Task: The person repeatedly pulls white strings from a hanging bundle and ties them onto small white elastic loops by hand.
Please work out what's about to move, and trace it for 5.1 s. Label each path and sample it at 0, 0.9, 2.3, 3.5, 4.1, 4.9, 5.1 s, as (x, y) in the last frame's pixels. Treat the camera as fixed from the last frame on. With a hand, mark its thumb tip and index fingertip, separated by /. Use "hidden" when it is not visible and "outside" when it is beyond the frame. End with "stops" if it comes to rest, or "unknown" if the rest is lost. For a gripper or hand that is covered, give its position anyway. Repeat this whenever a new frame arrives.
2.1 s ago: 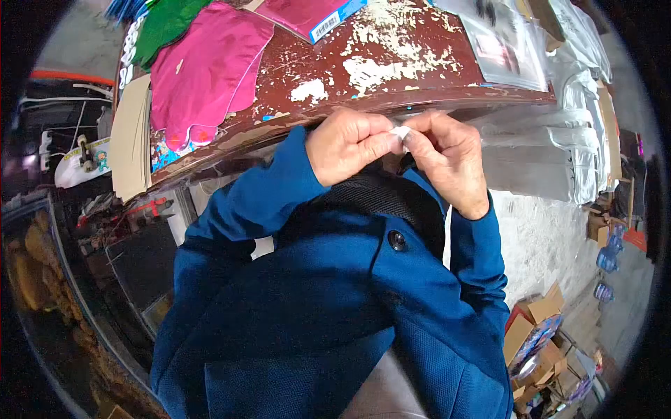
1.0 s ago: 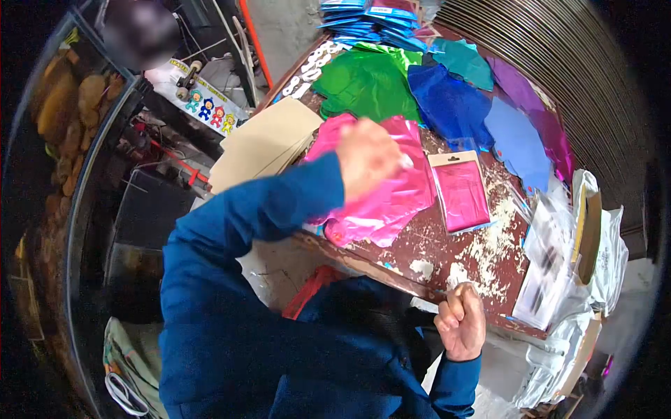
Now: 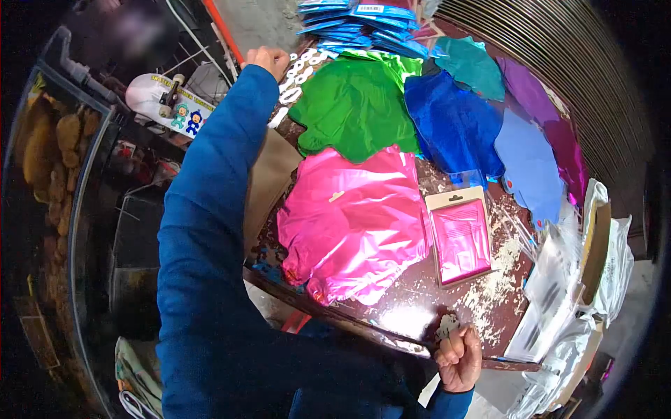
left hand: (284, 57)/(284, 59) (314, 49)/(316, 45) (269, 101)/(273, 88) (431, 402)/(443, 398) (436, 388)/(446, 386) (434, 375)/(444, 373) unknown
right hand: (472, 329)/(466, 333) (477, 320)/(472, 322) (481, 354)/(477, 354) (459, 406)/(455, 404) (452, 400)/(448, 399) (448, 396)/(444, 397) (448, 396)/(443, 397)

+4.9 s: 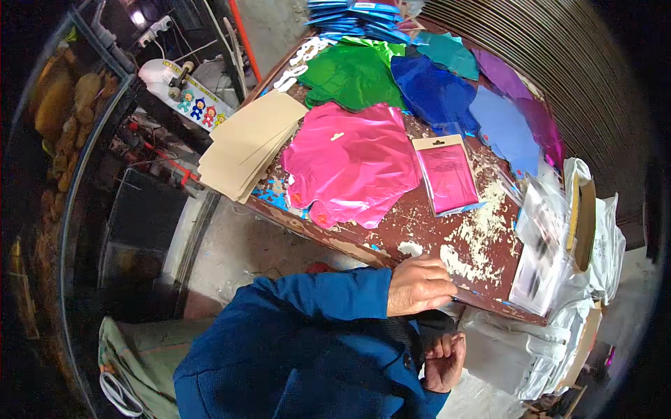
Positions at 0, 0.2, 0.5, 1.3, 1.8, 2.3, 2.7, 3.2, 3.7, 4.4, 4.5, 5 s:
right hand: (461, 339)/(456, 341) (460, 339)/(456, 341) (458, 342)/(455, 340) (454, 354)/(453, 356) (460, 364)/(459, 364) (458, 351)/(458, 352) (450, 344)/(447, 348) (446, 339)/(439, 349) (462, 335)/(457, 342) (469, 338)/(466, 338) (469, 339)/(466, 338) (466, 343)/(464, 341)

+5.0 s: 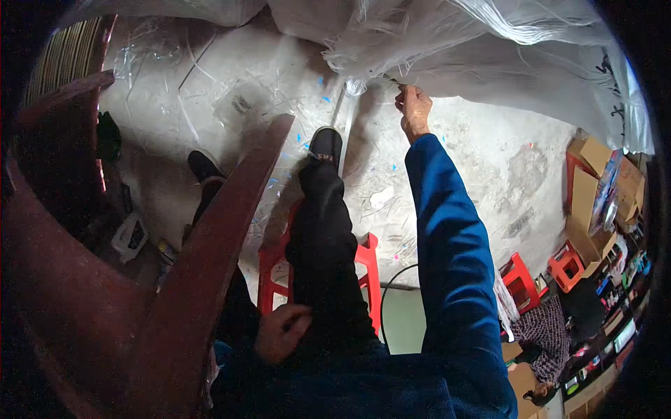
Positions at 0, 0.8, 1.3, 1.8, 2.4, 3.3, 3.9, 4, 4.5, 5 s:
long white string: hidden hidden hidden hidden hidden (459, 74) (459, 94) (466, 108) (510, 218) (330, 355)
left hand: (306, 323)/(307, 308) (312, 330)/(309, 312) (340, 338)/(345, 317) (340, 333)/(345, 313) (341, 328)/(343, 309) (335, 325)/(339, 306) (338, 327)/(342, 309) (344, 322)/(348, 302) (395, 329)/(409, 302) (309, 384)/(313, 379)
right hand: (406, 87)/(400, 88) (389, 200)/(381, 200) (420, 102)/(420, 104) (434, 85)/(432, 85) (441, 78)/(439, 82) (447, 83)/(445, 84) (429, 129)/(426, 131) (425, 162)/(423, 164) (433, 311)/(434, 315) (385, 369)/(383, 365)

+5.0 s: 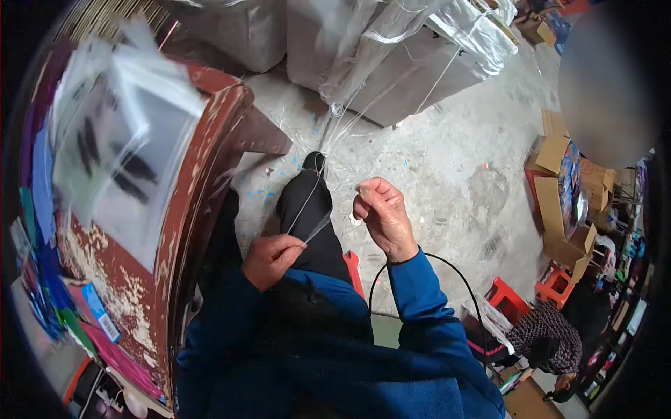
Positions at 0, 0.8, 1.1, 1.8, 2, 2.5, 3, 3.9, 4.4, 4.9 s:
long white string: (323, 173) (230, 283) (193, 331) (147, 407) (135, 409) (158, 405) (207, 409) (202, 347) (194, 331) (148, 418)
left hand: (301, 250)/(305, 246) (243, 330)/(247, 328) (218, 364)/(221, 364) (145, 410)/(149, 413) (132, 415)/(133, 417) (126, 417)/(125, 414) (125, 402)/(121, 403) (117, 383)/(116, 383) (118, 390)/(115, 387) (126, 417)/(123, 416)
right hand: (363, 192)/(361, 188) (261, 301)/(240, 289) (215, 352)/(200, 338) (163, 408)/(152, 402) (157, 408)/(141, 401) (149, 407)/(142, 409) outside (363, 304)/(361, 299) (518, 295)/(520, 287) (211, 408)/(174, 408)

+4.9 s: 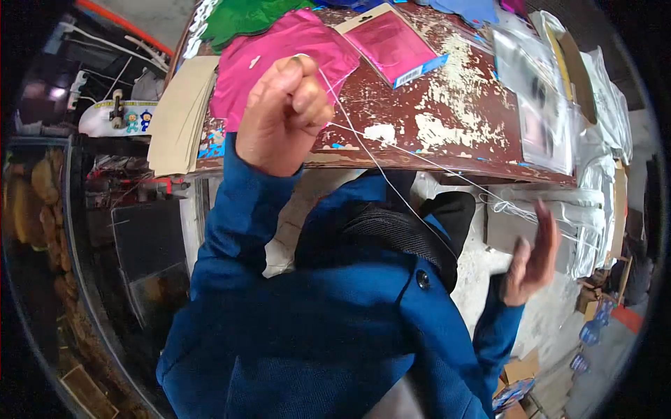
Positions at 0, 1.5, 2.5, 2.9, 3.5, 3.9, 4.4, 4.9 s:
long white string: (356, 134) (386, 126) (429, 154) (396, 172) (405, 169) (387, 196) (385, 165) (378, 171)
left hand: (289, 69)/(308, 62) (368, 118)/(385, 109) (419, 172)/(435, 163) (376, 178)/(389, 168) (395, 159)/(414, 145) (361, 216)/(366, 223) (361, 185)/(375, 185) (355, 205)/(378, 192)
right hand: (520, 239)/(547, 212) (395, 150)/(391, 140) (413, 176)/(415, 169) (421, 182)/(419, 176) (407, 201)/(406, 194) (418, 196)/(416, 189) (386, 210)/(384, 206) (381, 210)/(382, 207)

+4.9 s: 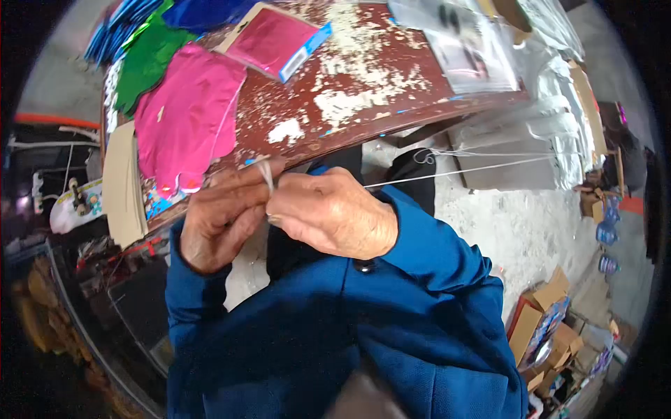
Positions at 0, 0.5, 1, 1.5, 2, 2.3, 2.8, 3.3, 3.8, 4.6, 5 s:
long white string: (268, 177) (274, 178) (272, 187) (324, 219) (289, 230) (265, 253) (213, 228) (191, 239) (205, 258) (202, 264) (222, 282)
left hand: (260, 218)/(278, 197) (265, 206)/(283, 186) (276, 233)/(297, 206) (312, 250)/(341, 227) (284, 262)/(288, 231) (258, 302)/(263, 269) (230, 265)/(226, 238) (195, 281)/(188, 254) (216, 308)/(204, 277) (210, 299)/(203, 281) (229, 294)/(232, 285)
right hand: (286, 214)/(285, 211) (292, 219)/(287, 217) (306, 224)/(307, 225) (344, 200)/(344, 201) (306, 244)/(303, 247) (284, 241)/(282, 246) (226, 253)/(222, 254) (214, 256)/(210, 257) (237, 248)/(234, 249) (236, 273)/(235, 277) (221, 273)/(222, 277)

